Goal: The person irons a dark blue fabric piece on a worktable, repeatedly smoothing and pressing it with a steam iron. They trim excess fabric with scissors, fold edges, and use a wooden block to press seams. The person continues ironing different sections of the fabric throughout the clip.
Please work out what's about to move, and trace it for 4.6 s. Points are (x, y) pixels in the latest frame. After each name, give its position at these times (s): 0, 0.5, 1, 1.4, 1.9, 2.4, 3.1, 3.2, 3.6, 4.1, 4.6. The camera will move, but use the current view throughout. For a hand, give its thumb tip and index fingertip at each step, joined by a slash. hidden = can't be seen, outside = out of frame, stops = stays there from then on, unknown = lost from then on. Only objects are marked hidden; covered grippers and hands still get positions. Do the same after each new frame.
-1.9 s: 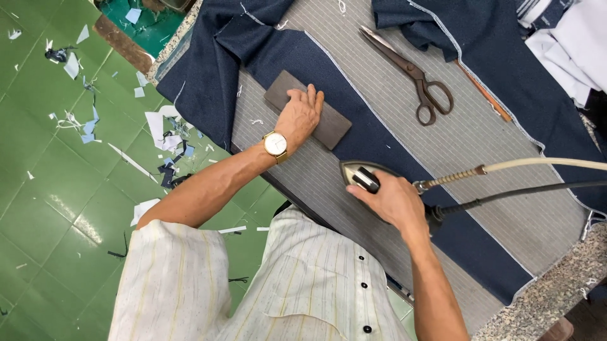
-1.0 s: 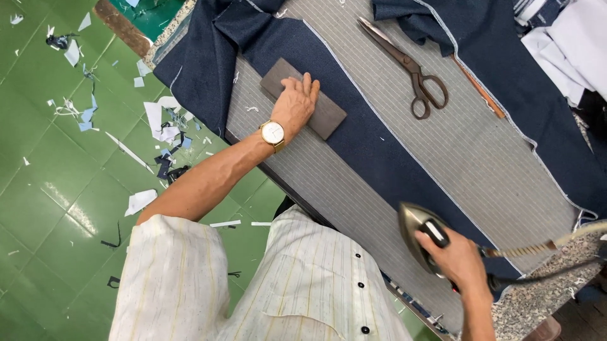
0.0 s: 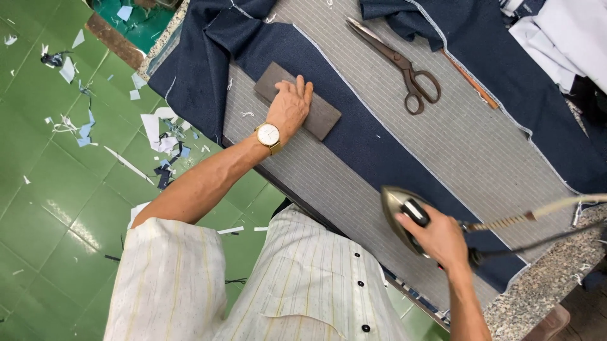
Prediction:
steam iron: (417, 223) (362, 162) (363, 164) (393, 193) (477, 264) (460, 248) (378, 168) (377, 173) (425, 218) (505, 286) (516, 294)
dark rectangular pressing block: (298, 100) (298, 99) (297, 99) (299, 100) (296, 100) (296, 99) (297, 97) (302, 99) (298, 100) (301, 104) (398, 202)
left hand: (298, 103)/(310, 84) (298, 102)/(311, 85) (297, 102)/(310, 84) (298, 100)/(310, 83) (297, 99)/(307, 81) (298, 97)/(307, 80) (293, 96)/(308, 81) (299, 97)/(312, 84) (284, 119)/(308, 86) (287, 123)/(305, 93) (379, 215)/(411, 188)
right hand: (394, 219)/(410, 218) (333, 162)/(353, 160) (334, 160)/(355, 162) (363, 189)/(382, 194) (459, 259)/(467, 257) (438, 244)/(449, 236) (339, 163)/(353, 159) (339, 166)/(352, 168) (389, 209)/(394, 210) (467, 277)/(473, 267) (490, 290)/(495, 284)

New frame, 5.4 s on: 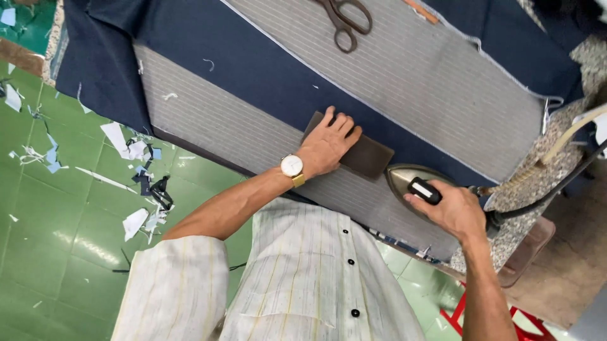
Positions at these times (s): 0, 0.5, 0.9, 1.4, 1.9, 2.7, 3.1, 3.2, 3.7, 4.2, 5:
steam iron: (432, 194) (350, 139) (254, 64) (222, 19) (329, 129) (477, 208) (482, 216) (482, 216) (445, 195) (471, 213) (526, 236)
dark rectangular pressing block: (348, 146) (228, 92) (203, 107) (167, 115) (214, 87) (328, 139) (329, 139) (329, 139) (324, 136) (330, 139) (328, 140)
left hand: (336, 163)/(358, 129) (226, 100)/(238, 73) (202, 133)/(197, 88) (175, 139)/(158, 97) (206, 112)/(210, 66) (311, 158)/(333, 124) (314, 161)/(337, 124) (316, 160)/(338, 123) (314, 156)/(334, 121) (316, 161)/(337, 123) (315, 162)/(336, 124)
right hand: (407, 201)/(421, 186) (317, 141)/(334, 133) (213, 56)/(240, 49) outside/(210, 9) (286, 120)/(309, 129) (440, 203)/(453, 203) (441, 212)/(452, 209) (441, 213)/(452, 209) (403, 204)/(416, 195) (433, 218)/(441, 215) (493, 239)/(499, 235)

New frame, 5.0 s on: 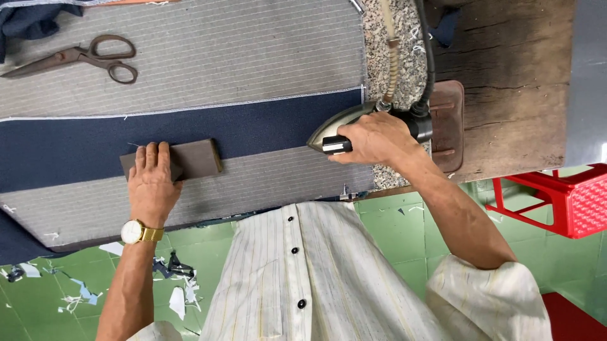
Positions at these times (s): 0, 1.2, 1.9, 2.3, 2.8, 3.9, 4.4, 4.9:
steam iron: (365, 131) (333, 133) (217, 144) (164, 160) (188, 161) (327, 125) (299, 130) (171, 150)
dark rectangular pressing block: (172, 162) (171, 163) (140, 170) (72, 182) (68, 183) (201, 148) (184, 154) (70, 179)
left hand: (180, 187)/(163, 145) (178, 185)/(163, 145) (143, 194)/(127, 153) (84, 203)/(53, 167) (84, 204)/(53, 167) (200, 147)/(198, 126) (188, 174)/(174, 133) (86, 201)/(58, 164)
right hand: (335, 156)/(347, 145) (298, 164)/(309, 148) (175, 172)/(196, 152) (107, 183)/(143, 161) (136, 173)/(170, 162) (313, 95)/(338, 106) (282, 109)/(305, 115) (127, 153)/(160, 140)

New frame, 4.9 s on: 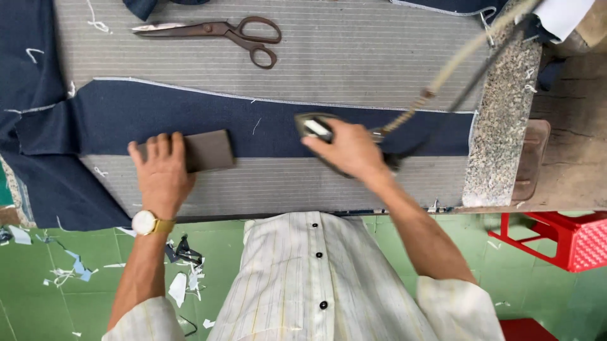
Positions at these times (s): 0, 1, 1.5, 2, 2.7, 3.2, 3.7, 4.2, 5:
steam iron: (340, 144) (405, 155) (487, 161) (514, 162) (536, 174) (576, 167) (556, 155) (559, 155) (556, 147)
dark rectangular pressing block: (185, 152) (209, 159) (286, 154) (365, 158) (430, 155) (431, 156) (429, 155) (430, 156) (440, 131)
left hand: (193, 176)/(180, 136) (222, 183)/(206, 141) (296, 179)/(293, 139) (371, 180)/(391, 144) (435, 174)/(465, 151) (434, 170)/(465, 148) (433, 173)/(464, 149) (434, 173)/(465, 149) (455, 141)/(474, 127)
right hand: (304, 140)/(321, 132) (381, 173)/(393, 164) (477, 174)/(482, 166) (510, 177)/(513, 173) (536, 179)/(539, 178) (592, 147)/(595, 162) (579, 132)/(596, 147) (588, 130)/(603, 125) (570, 150)/(580, 143)

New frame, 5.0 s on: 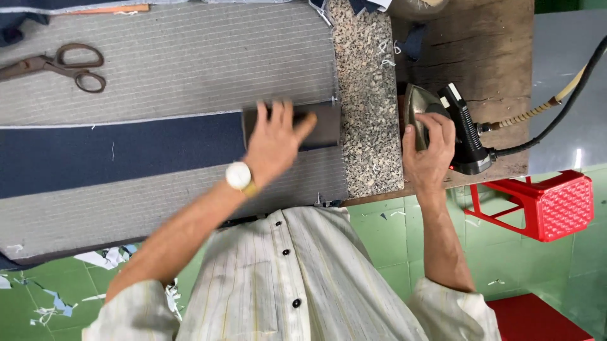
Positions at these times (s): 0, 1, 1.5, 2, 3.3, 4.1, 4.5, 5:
dark rectangular pressing block: (291, 126) (241, 53) stops
long folded navy fabric panel: (147, 148) (166, 142) (208, 141) (252, 138) outside stops
navy fabric piece: outside outside outside outside outside outside (44, 209) (73, 228)
left hand: (295, 135)/(311, 117) (155, 204)/(179, 194) (87, 182)/(96, 183) outside outside outside/(5, 265) (96, 288)/(103, 283) (90, 245)/(111, 240)
right hand: (410, 125)/(414, 117) (320, 121)/(332, 111) (457, 103)/(466, 90) (505, 108)/(504, 103) (260, 82)/(262, 77) (51, 201)/(54, 223) (83, 206)/(93, 214) (115, 250)/(110, 235)

